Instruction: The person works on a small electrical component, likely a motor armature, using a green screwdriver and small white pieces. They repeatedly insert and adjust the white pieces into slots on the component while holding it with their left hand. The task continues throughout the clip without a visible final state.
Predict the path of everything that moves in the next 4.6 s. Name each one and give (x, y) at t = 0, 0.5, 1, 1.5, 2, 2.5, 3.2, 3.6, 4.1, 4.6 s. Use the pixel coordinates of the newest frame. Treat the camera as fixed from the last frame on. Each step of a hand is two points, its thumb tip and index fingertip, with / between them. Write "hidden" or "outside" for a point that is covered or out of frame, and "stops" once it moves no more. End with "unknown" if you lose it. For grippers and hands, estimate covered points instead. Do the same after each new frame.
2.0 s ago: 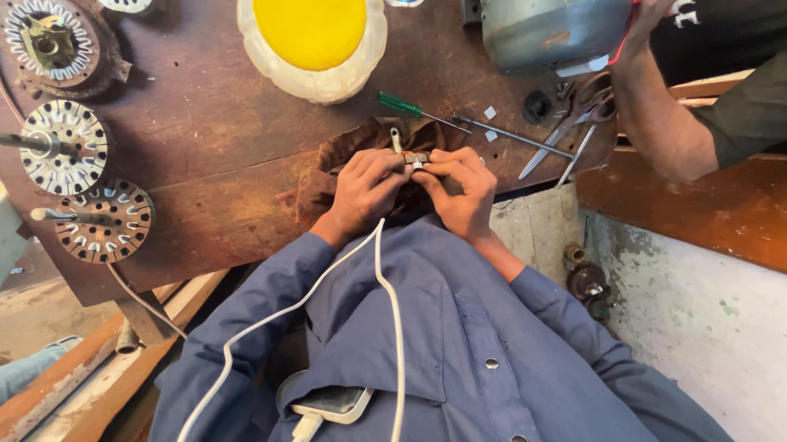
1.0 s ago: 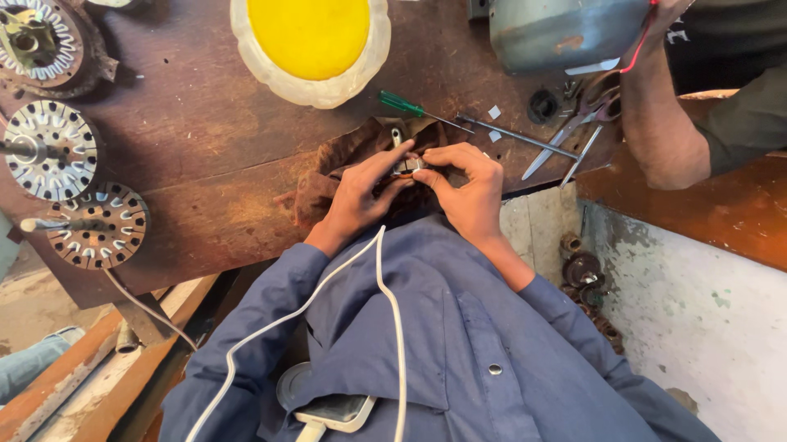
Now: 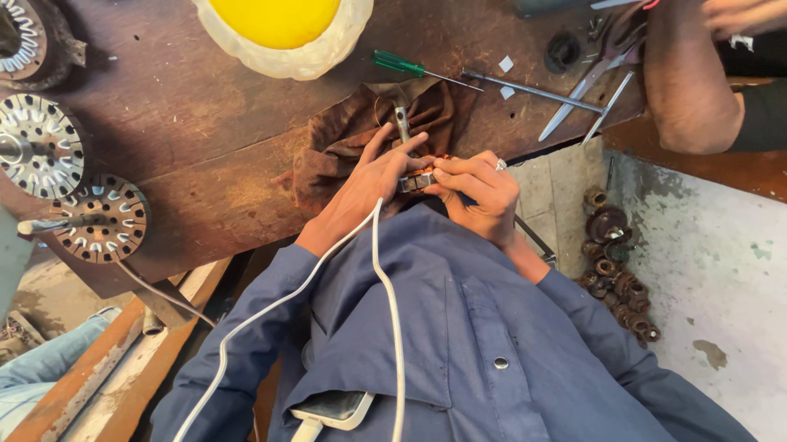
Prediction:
copper-wound motor armature: (417, 180) (415, 145) (422, 128) (426, 127) (422, 122) (420, 122) (428, 121) stops
small white insulation piece: (507, 92) (507, 92) (506, 98) (497, 133) (447, 155) (443, 149) hidden hidden hidden (459, 141)
left hand: (406, 194)/(421, 158) (411, 166)/(418, 120) (415, 140)/(416, 91) (422, 143)/(423, 103) (438, 135)/(419, 100) (436, 134)/(419, 103) (441, 135)/(428, 99) (441, 134)/(427, 102) stops
right hand: (427, 185)/(437, 171) (473, 116)/(481, 100) (499, 77)/(508, 76) (487, 124)/(494, 127) (456, 155)/(453, 148) (449, 144)/(447, 138) (450, 131)/(454, 123) (424, 174)/(426, 161) (411, 173)/(401, 165) (464, 142)/(465, 137)

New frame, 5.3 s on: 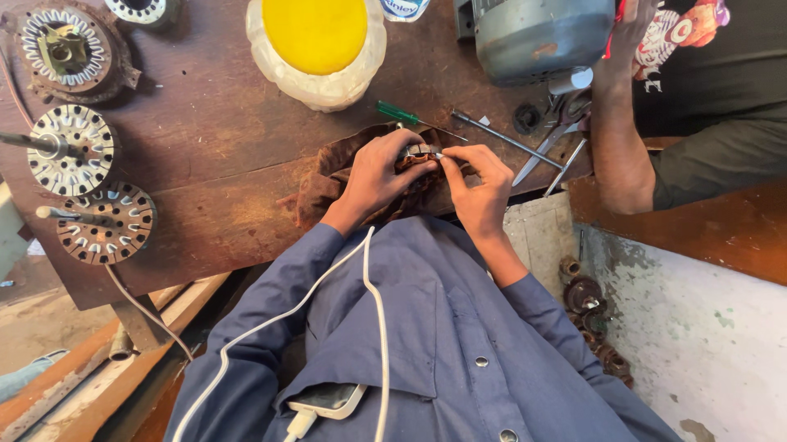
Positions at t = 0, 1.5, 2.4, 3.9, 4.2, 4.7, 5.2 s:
small white insulation piece: (439, 156) (432, 154) (418, 158) (431, 155) (428, 155) stops
left hand: (436, 165)/(422, 140) (428, 166)/(427, 145) (411, 166)/(408, 155) (424, 169)/(425, 163) (425, 169)/(422, 163) (425, 168)/(417, 147) (430, 170)/(431, 137)
right hand: (445, 156)/(448, 150) (439, 158)/(442, 153) (427, 164)/(428, 159) (440, 162)/(438, 156) (441, 164)/(433, 157) stops

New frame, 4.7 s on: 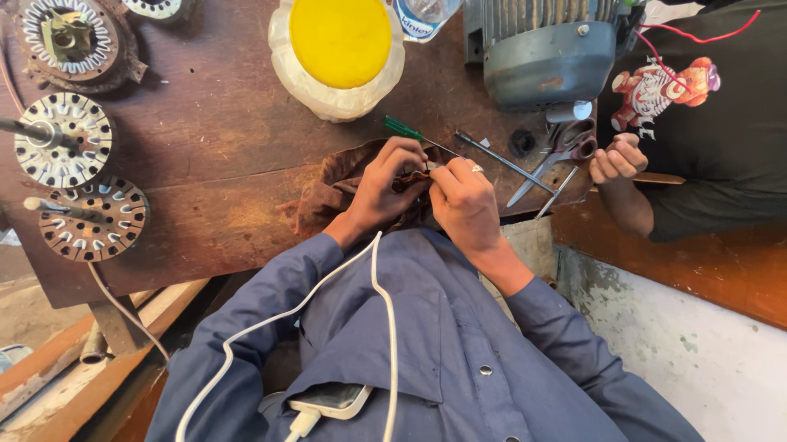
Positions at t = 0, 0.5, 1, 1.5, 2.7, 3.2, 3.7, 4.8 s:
copper-wound motor armature: (416, 176) (421, 173) (423, 173) (409, 172) (411, 202) (417, 173) stops
left hand: (427, 184)/(422, 163) (431, 186)/(435, 155) (432, 186)/(436, 149) (416, 175)/(411, 151) (415, 214)/(414, 193) (419, 178)/(422, 155) (421, 175)/(422, 153) (425, 171)/(425, 148)
right hand: (437, 180)/(434, 176) (440, 178)/(437, 170) (437, 182)/(445, 156) (427, 176)/(432, 163) (423, 207)/(429, 185) (438, 177)/(446, 169) (434, 169)/(444, 160) (430, 169)/(449, 155)

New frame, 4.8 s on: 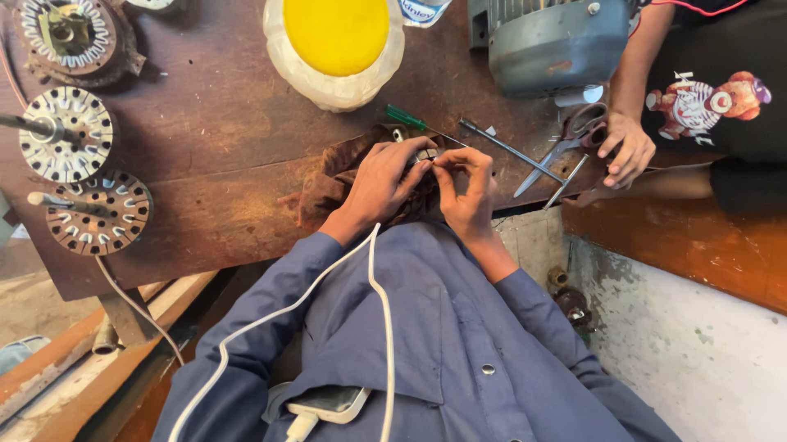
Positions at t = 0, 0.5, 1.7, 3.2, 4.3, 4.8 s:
copper-wound motor armature: (424, 161) (417, 163) (412, 165) (437, 155) (445, 150) (447, 154)
small white insulation piece: (430, 158) (431, 160) hidden hidden hidden (457, 147)
left hand: (428, 164)/(428, 140) (422, 166)/(417, 145) (424, 174)/(421, 142) (443, 161)/(443, 134) (453, 151)/(448, 135) (453, 151)/(446, 135)
right hand: (433, 162)/(452, 148) (432, 165)/(431, 143) (430, 162)/(429, 146) (453, 151)/(457, 143) (454, 143)/(463, 133) (485, 120)/(510, 115)

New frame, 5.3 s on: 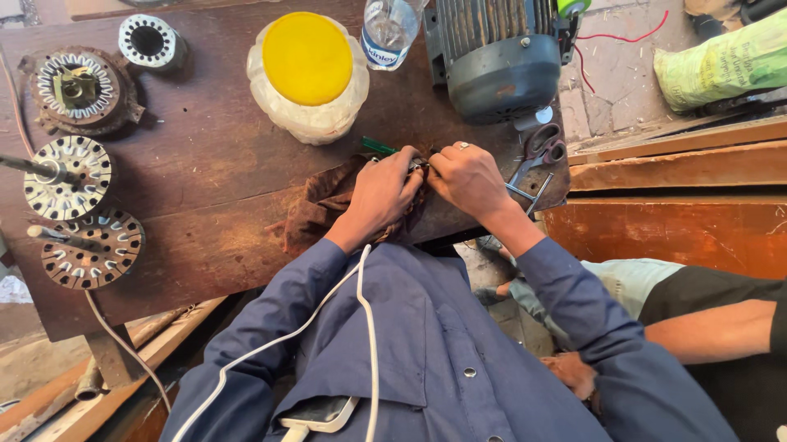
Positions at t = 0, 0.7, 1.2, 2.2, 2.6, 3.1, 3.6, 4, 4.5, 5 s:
copper-wound motor armature: (417, 169) (414, 172) (389, 191) (395, 188) (397, 187) (389, 189) (393, 184) (396, 187) (395, 190) (393, 182)
green screwdriver: (390, 151) (390, 151) (390, 151) (416, 195) (409, 192) hidden hidden hidden (439, 212) (425, 174)
small white insulation piece: (426, 167) (425, 167) (384, 185) (398, 181) (400, 182) (402, 184) (405, 186) (407, 187) (399, 176) (398, 167)
left hand: (424, 169)/(417, 155) (418, 168)/(414, 158) (390, 192)/(380, 175) (396, 190)/(403, 165) (395, 189)/(404, 166) (396, 188)/(404, 164) (395, 188)/(404, 164) (393, 189)/(402, 165) (395, 175)/(394, 176) (393, 166)/(392, 164)
right hand: (425, 168)/(435, 166) (432, 160)/(447, 163) (409, 166)/(410, 141) (419, 204)/(413, 207) (405, 192)/(403, 205) (405, 173)/(402, 201) (402, 170)/(397, 197) (409, 181)/(401, 209) (434, 159)/(417, 162) (413, 171)/(410, 142)

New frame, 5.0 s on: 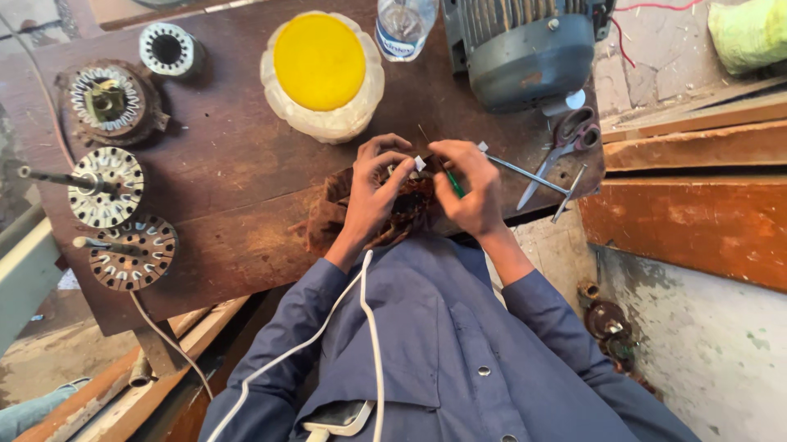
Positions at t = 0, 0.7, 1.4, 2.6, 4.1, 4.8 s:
green screwdriver: (446, 173) (450, 172) (450, 171) (448, 184) (437, 153) (438, 150)
small white insulation piece: (419, 163) (426, 178) stops
left hand: (414, 163)/(413, 160) (430, 189)/(420, 163) (433, 189)/(424, 159) (407, 188)/(394, 163) (414, 191)/(414, 180) (421, 183)/(392, 151)
right hand: (435, 169)/(430, 139) (430, 178)/(433, 171) (437, 178)/(435, 171) (429, 178)/(431, 171) (433, 182)/(430, 177) (435, 176)/(436, 172)

